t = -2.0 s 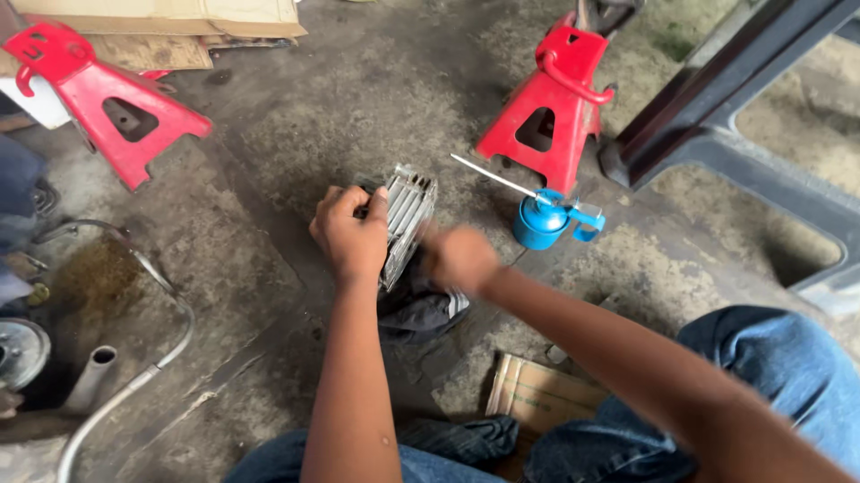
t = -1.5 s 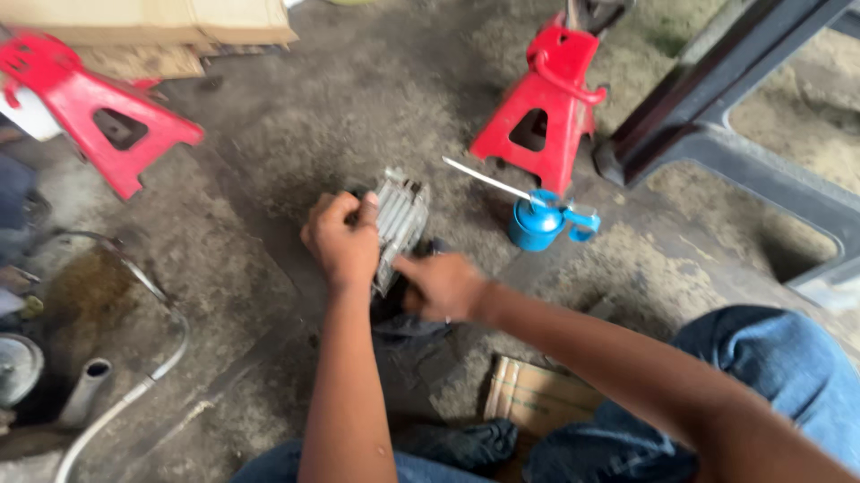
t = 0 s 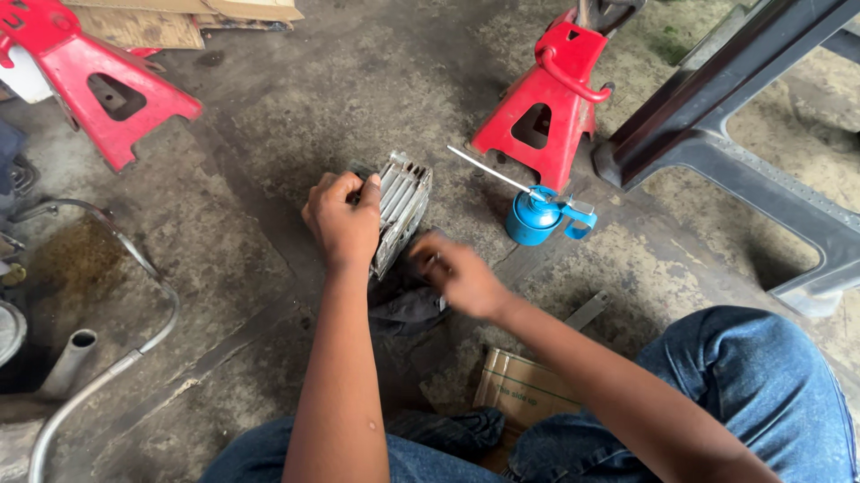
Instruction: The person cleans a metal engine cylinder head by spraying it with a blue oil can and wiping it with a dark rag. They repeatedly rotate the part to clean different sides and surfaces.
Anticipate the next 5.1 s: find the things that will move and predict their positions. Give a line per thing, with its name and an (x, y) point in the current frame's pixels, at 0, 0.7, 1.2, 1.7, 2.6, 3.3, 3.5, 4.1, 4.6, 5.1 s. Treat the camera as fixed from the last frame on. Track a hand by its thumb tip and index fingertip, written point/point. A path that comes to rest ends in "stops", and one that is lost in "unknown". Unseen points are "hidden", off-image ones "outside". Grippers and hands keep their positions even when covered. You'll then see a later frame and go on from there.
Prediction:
finned metal cylinder head: (387, 211) (391, 213) (396, 215) (394, 216) (402, 224) stops
dark grey rag: (407, 298) (414, 300) (413, 293) (413, 291) (537, 267) (534, 265) (501, 252) (592, 308) (535, 310) (497, 321)
left hand: (377, 181)/(362, 199) (377, 179)/(361, 197) (381, 183)/(364, 202) (376, 183)/(361, 199) (540, 287)/(520, 238) (442, 220)/(460, 237) (379, 205)/(406, 205) (555, 259)/(533, 207) (492, 255)/(486, 241) (460, 249)/(444, 243)
right hand: (432, 278)/(410, 256) (418, 266)/(401, 239) (444, 284)/(417, 255) (447, 315)/(438, 275) (578, 265)/(563, 241) (607, 225)/(604, 197) (613, 221)/(609, 187) (597, 268)/(591, 187) (561, 273)/(541, 274) (468, 278)/(458, 248)

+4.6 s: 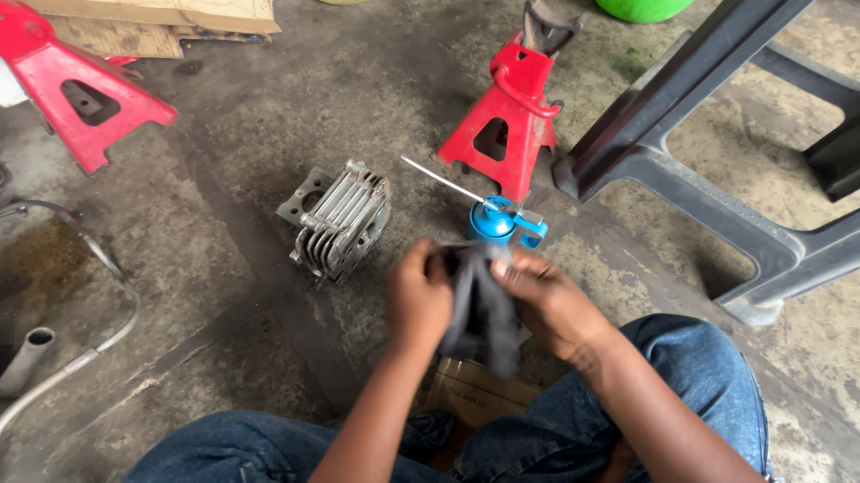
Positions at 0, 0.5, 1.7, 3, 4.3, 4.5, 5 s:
finned metal cylinder head: (337, 221) (337, 221) (341, 201) stops
dark grey rag: (476, 303) (443, 314) (380, 274) (408, 303) (401, 311) (403, 302) (404, 287)
left hand: (438, 250)/(433, 237) (404, 243)/(391, 238) (352, 187)/(331, 178) stops
right hand: (498, 267)/(482, 269) (420, 273)/(411, 244) (382, 260)/(377, 248) (382, 261)/(382, 246) (384, 255)/(389, 245) (383, 262)/(389, 248) (387, 266)/(390, 251)

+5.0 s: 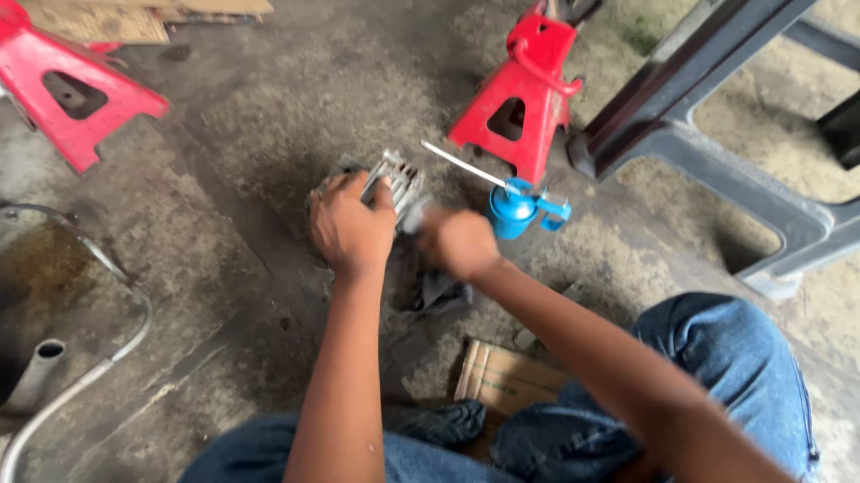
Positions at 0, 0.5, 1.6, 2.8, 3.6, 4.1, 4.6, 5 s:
dark grey rag: (438, 279) (422, 259) (408, 297) (534, 282) (499, 284) (414, 233) (433, 284) (426, 279)
left hand: (383, 182)/(365, 175) (382, 181)/(363, 177) (377, 185)/(366, 177) (510, 275)/(499, 262) (520, 308)/(503, 312) (375, 176)/(368, 174) (366, 162)/(358, 159) (366, 163)/(363, 165)
right hand: (419, 260)/(421, 244) (417, 263)/(418, 247) (390, 242)/(403, 219) (544, 260)/(529, 256) (470, 256)/(466, 258) (424, 256)/(423, 244) (424, 245)/(420, 239) (422, 239)/(415, 230)

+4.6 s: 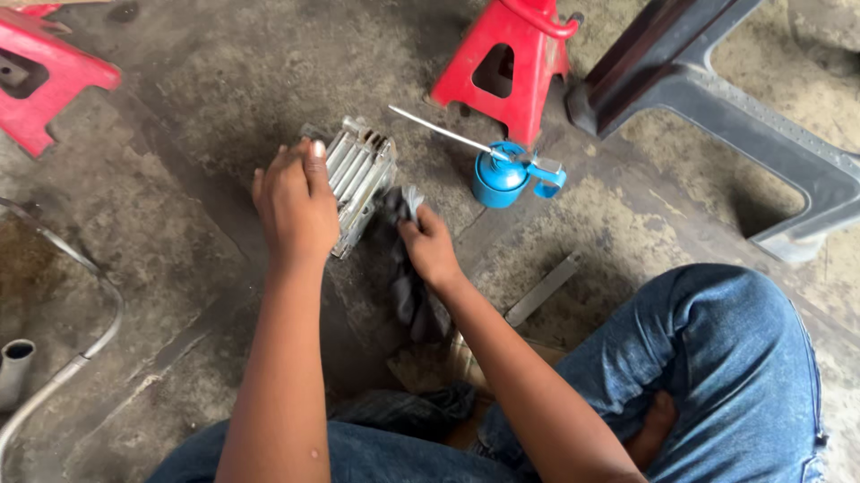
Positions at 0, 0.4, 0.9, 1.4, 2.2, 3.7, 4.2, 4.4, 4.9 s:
dark grey rag: (410, 271) (406, 264) (403, 269) (401, 240) (409, 274) (409, 297) (400, 253) (404, 161) (435, 194)
left hand: (316, 150)/(313, 144) (317, 151)/(318, 151) (314, 151)/(319, 158) (320, 155)/(321, 148) (323, 150)/(331, 164) (313, 153)/(314, 160) (312, 153)/(314, 159) (313, 155)/(319, 162) (311, 154)/(319, 168)
right hand: (399, 231)/(396, 224) (398, 223)/(392, 213) (385, 229)/(390, 204) (380, 217)/(381, 203) (376, 233)/(354, 215) (408, 262)/(406, 262) (390, 220)/(384, 214) (394, 197)/(402, 193) (445, 224)/(448, 218)

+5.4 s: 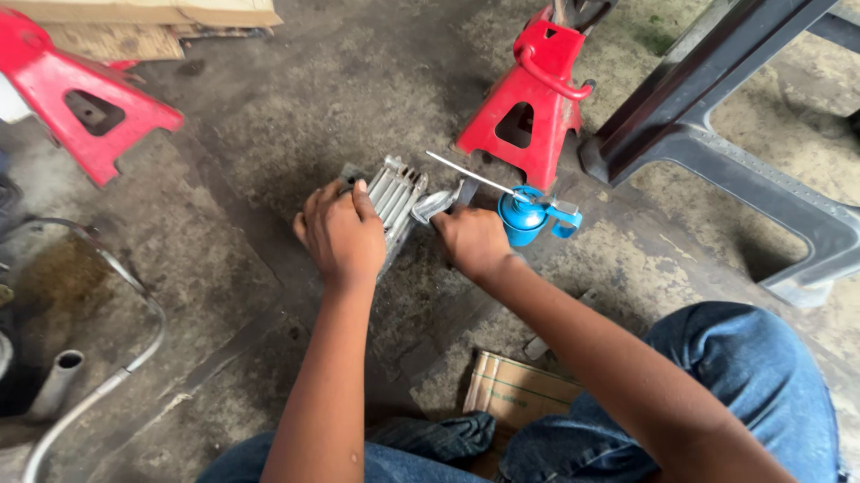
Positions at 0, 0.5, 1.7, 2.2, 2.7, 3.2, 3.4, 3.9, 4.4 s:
dark grey rag: (441, 205) (431, 217) (452, 297) (441, 286) (461, 277) (428, 270) (434, 251) (467, 268) (421, 265)
right hand: (447, 247)/(446, 232) (432, 251)/(437, 239) (439, 271)/(434, 256) (422, 265)/(434, 256) (435, 258)/(441, 248) (423, 286)/(429, 272) (423, 259)/(435, 252) (439, 247)/(445, 240) (417, 268)/(420, 258)

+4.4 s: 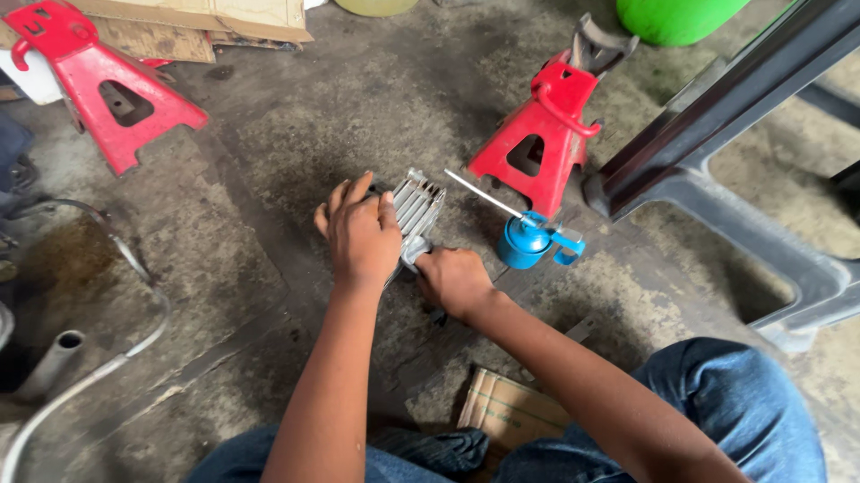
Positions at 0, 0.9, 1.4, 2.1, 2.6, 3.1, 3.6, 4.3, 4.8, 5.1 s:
finned metal cylinder head: (402, 217) (404, 215) (413, 217) (412, 222) (407, 221) (397, 225) (391, 243) (384, 259) (393, 245) (398, 242)
dark grey rag: (425, 275) (475, 274) (477, 277) (463, 311) (504, 387) (505, 392) (510, 370) stops
left hand: (385, 198)/(385, 207) (392, 201)/(394, 209) (397, 204)/(402, 213) (398, 202)/(400, 204) (377, 173)/(374, 167) (364, 199)/(352, 189) (349, 241)/(318, 236) (352, 285)/(307, 291) (368, 266)/(331, 268) (374, 262)/(348, 267)
right hand: (421, 278)/(425, 268) (446, 248)/(438, 232) (450, 254)/(425, 237) (453, 292)/(437, 276) (469, 376)/(491, 382) (493, 382)/(494, 366) (530, 308)/(536, 288) (599, 244)/(603, 234) (578, 241)/(575, 249) (582, 242)/(570, 239)

